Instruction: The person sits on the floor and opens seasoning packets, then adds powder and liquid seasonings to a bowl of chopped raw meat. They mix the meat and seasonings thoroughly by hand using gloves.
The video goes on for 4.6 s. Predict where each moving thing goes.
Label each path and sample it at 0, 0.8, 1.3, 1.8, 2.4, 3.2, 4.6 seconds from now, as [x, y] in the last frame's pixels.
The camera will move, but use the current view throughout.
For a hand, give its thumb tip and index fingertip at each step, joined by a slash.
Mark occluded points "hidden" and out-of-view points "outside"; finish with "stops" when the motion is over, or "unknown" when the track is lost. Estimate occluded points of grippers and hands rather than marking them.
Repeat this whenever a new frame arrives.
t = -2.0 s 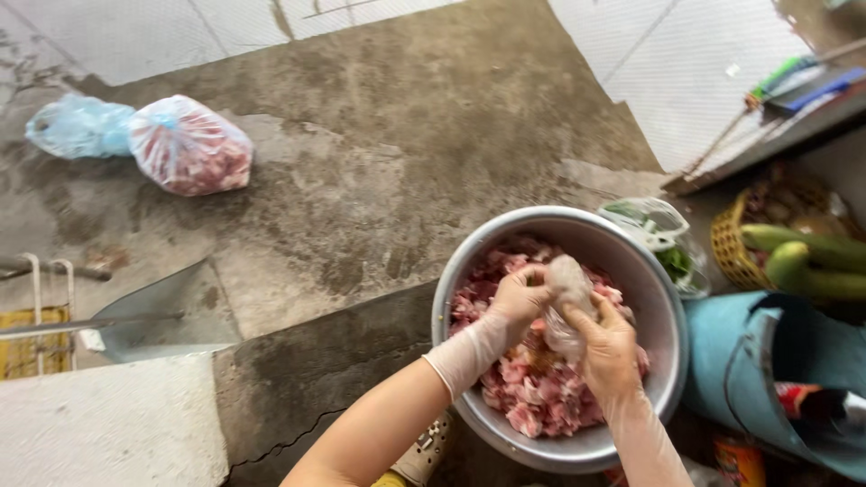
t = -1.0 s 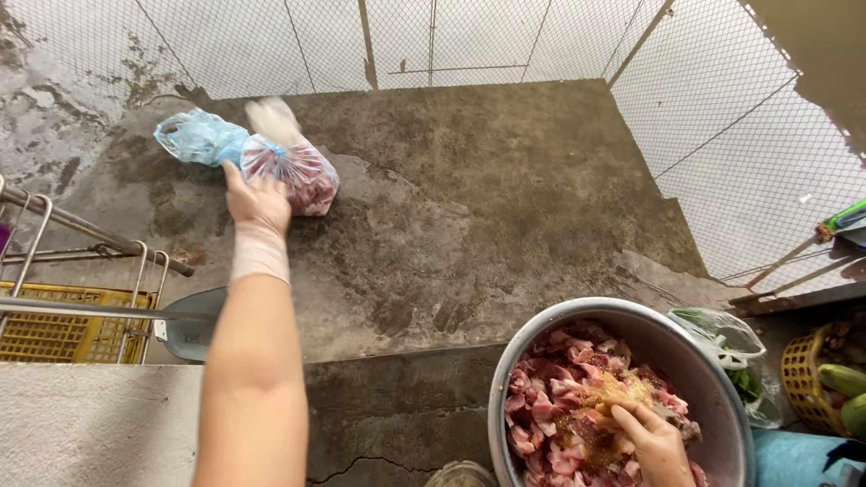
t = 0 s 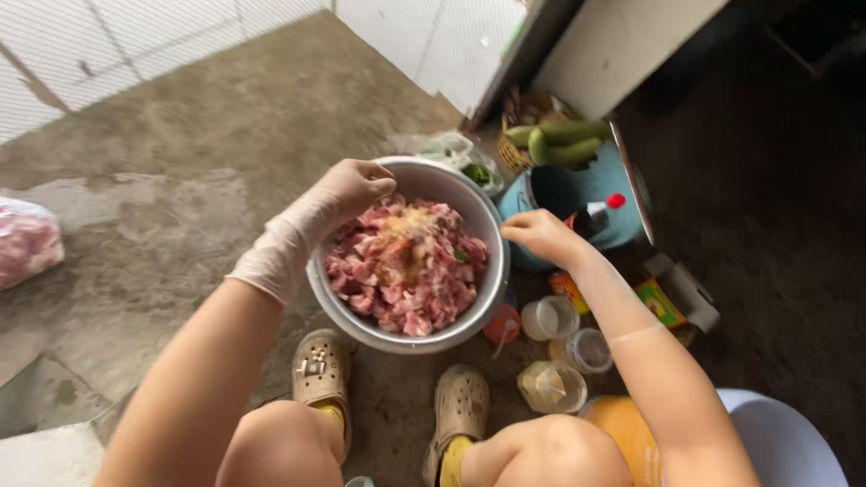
chopped raw meat: [405, 265] [408, 255] [402, 245] [408, 258] stops
left hand: [388, 189]/[390, 189] [405, 236]/[398, 218] [395, 228]/[386, 213] [407, 259]/[403, 233] [394, 268]/[391, 257] [369, 209]/[367, 191] [386, 268]/[389, 230]
right hand: [503, 237]/[501, 236] [424, 253]/[420, 234] [424, 242]/[413, 220] [439, 247]/[430, 243] [448, 252]/[435, 239] [409, 260]/[398, 244] [448, 247]/[434, 234]

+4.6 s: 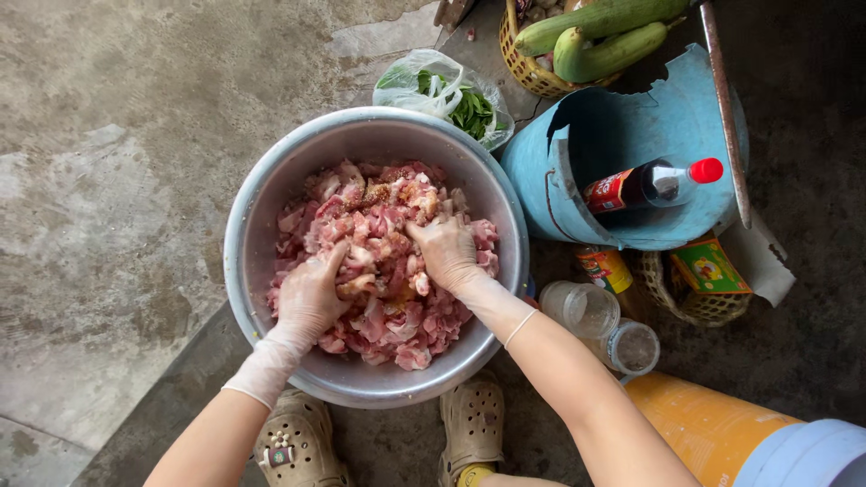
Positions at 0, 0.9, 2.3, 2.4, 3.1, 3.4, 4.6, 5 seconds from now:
left hand: [349, 294]/[344, 241] [363, 289]/[355, 251] [383, 286]/[378, 235] [388, 277]/[379, 241] [374, 248]/[377, 252] [365, 250]/[376, 246] [376, 267]/[374, 253] [369, 255]/[368, 225]
right hand: [433, 240]/[411, 222] [376, 260]/[362, 238] [396, 261]/[385, 261] [390, 255]/[381, 260] [386, 263]/[382, 251] [377, 258]/[374, 253] [386, 265]/[379, 246] [376, 263]/[377, 232]

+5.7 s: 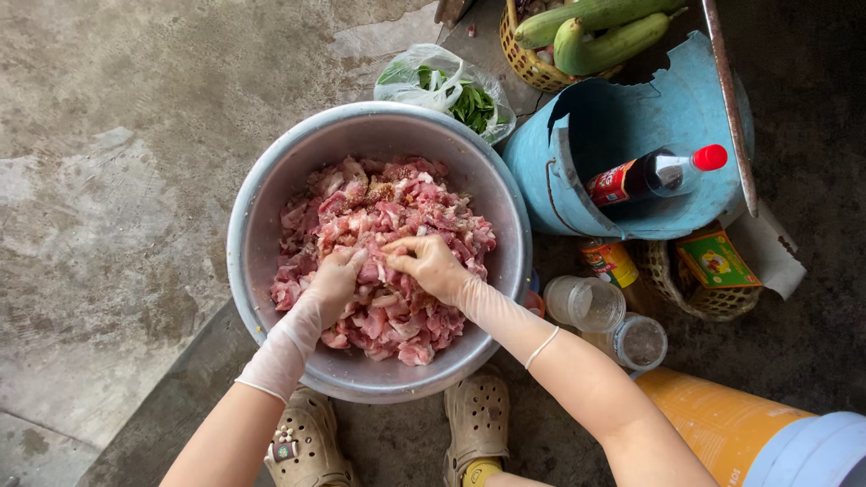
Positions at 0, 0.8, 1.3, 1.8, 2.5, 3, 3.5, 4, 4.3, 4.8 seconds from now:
left hand: [364, 251]/[376, 255] [361, 259]/[359, 242] [333, 250]/[321, 236] [337, 257]/[334, 263] [357, 277]/[353, 268] [320, 193]/[317, 198] [368, 247]/[373, 185] [370, 322]/[375, 244] [381, 318]/[376, 258] [376, 288]/[355, 271]
right hand: [386, 261]/[377, 258] [386, 257]/[377, 248] [410, 237]/[408, 227] [425, 267]/[474, 212] [422, 260]/[424, 241] [397, 214]/[400, 177] [391, 263]/[382, 218] [423, 315]/[408, 249] [430, 250]/[418, 221] [422, 227]/[419, 206]

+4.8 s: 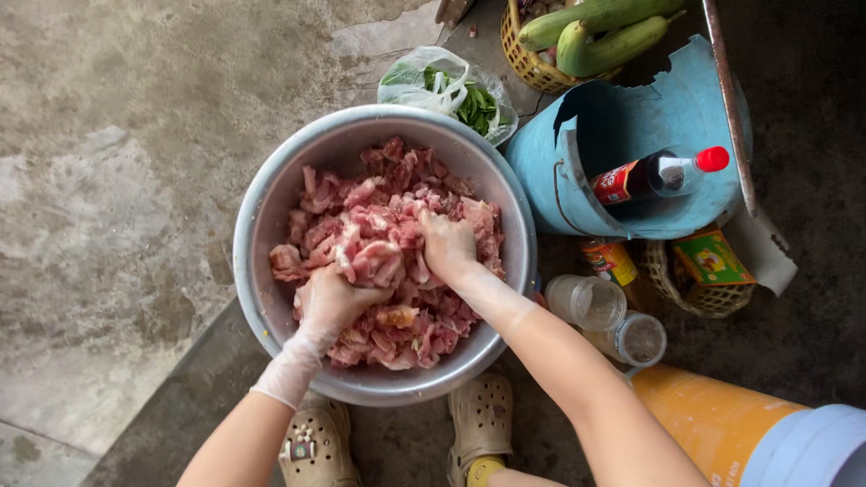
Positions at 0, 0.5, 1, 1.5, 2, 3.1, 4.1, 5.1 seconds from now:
left hand: [387, 293]/[365, 276] [402, 288]/[382, 273] [386, 286]/[376, 274] [375, 274]/[373, 251] [383, 276]/[375, 238] [389, 270]/[384, 249] [382, 275]/[378, 246] [368, 247]/[362, 234]
right hand: [431, 232]/[428, 211] [397, 267]/[390, 247] [394, 273]/[398, 260] [411, 279]/[412, 256] [406, 267]/[400, 251] [400, 268]/[392, 258] [391, 257]/[392, 256] [389, 257]/[388, 228]

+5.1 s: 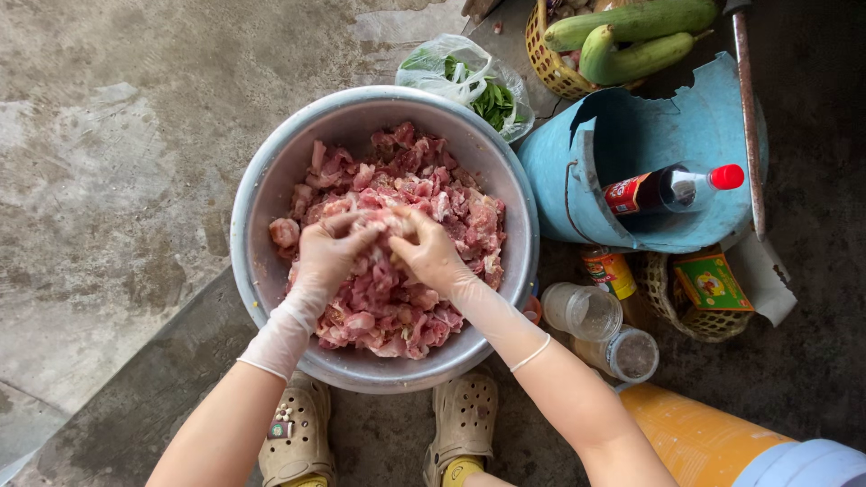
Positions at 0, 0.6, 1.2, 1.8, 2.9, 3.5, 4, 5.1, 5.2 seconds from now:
left hand: [372, 229]/[368, 216] [369, 252]/[371, 245] [367, 244]/[365, 233] [363, 222]/[374, 228] [377, 261]/[355, 215] [367, 239]/[362, 222] [378, 243]/[365, 227] [366, 250]/[361, 251] [349, 246]/[344, 245]
right hand: [393, 241]/[394, 213] [381, 264]/[392, 247] [376, 251]/[387, 248] [395, 236]/[390, 235] [385, 255]/[379, 234] [373, 257]/[377, 218] [372, 255]/[379, 237] [371, 258]/[382, 219] [386, 254]/[390, 220]

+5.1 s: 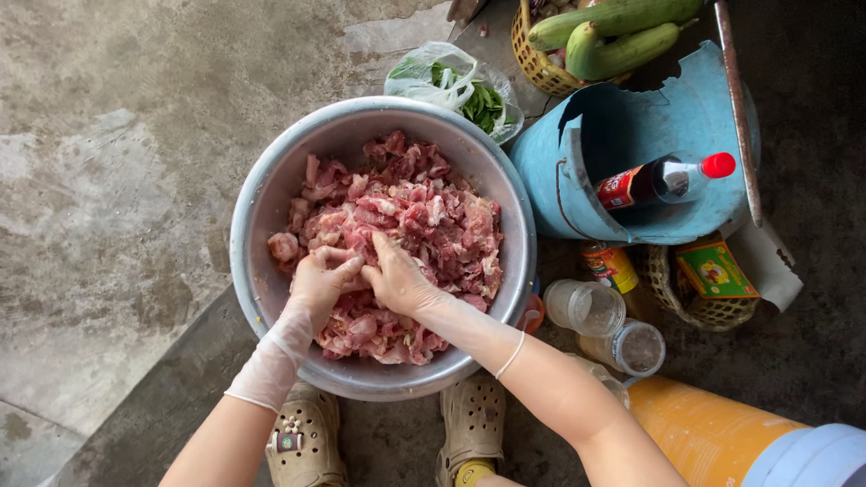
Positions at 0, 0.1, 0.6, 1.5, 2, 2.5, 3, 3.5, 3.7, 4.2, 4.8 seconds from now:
chopped raw meat: [390, 249] [388, 254] [382, 274] [379, 263] [378, 260] [390, 256] [375, 254] [379, 256] [372, 255] [372, 267] [376, 272]
left hand: [358, 257]/[355, 258] [342, 254]/[337, 253] [340, 266]/[338, 288] [332, 264]/[334, 274] [348, 255]/[357, 258] [392, 238]/[385, 237] [335, 281]/[321, 281] [382, 293]/[365, 274] [381, 282]/[375, 263] [385, 293]/[376, 245] [399, 273]/[397, 253]
right hand: [364, 265]/[373, 225] [379, 260]/[382, 226] [409, 235]/[425, 212] [447, 238]/[444, 247] [420, 279]/[403, 256] [434, 275]/[425, 256] [439, 258]/[442, 244] [436, 287]/[444, 269] [413, 287]/[410, 240] [420, 278]/[411, 230] [392, 260]/[393, 256]

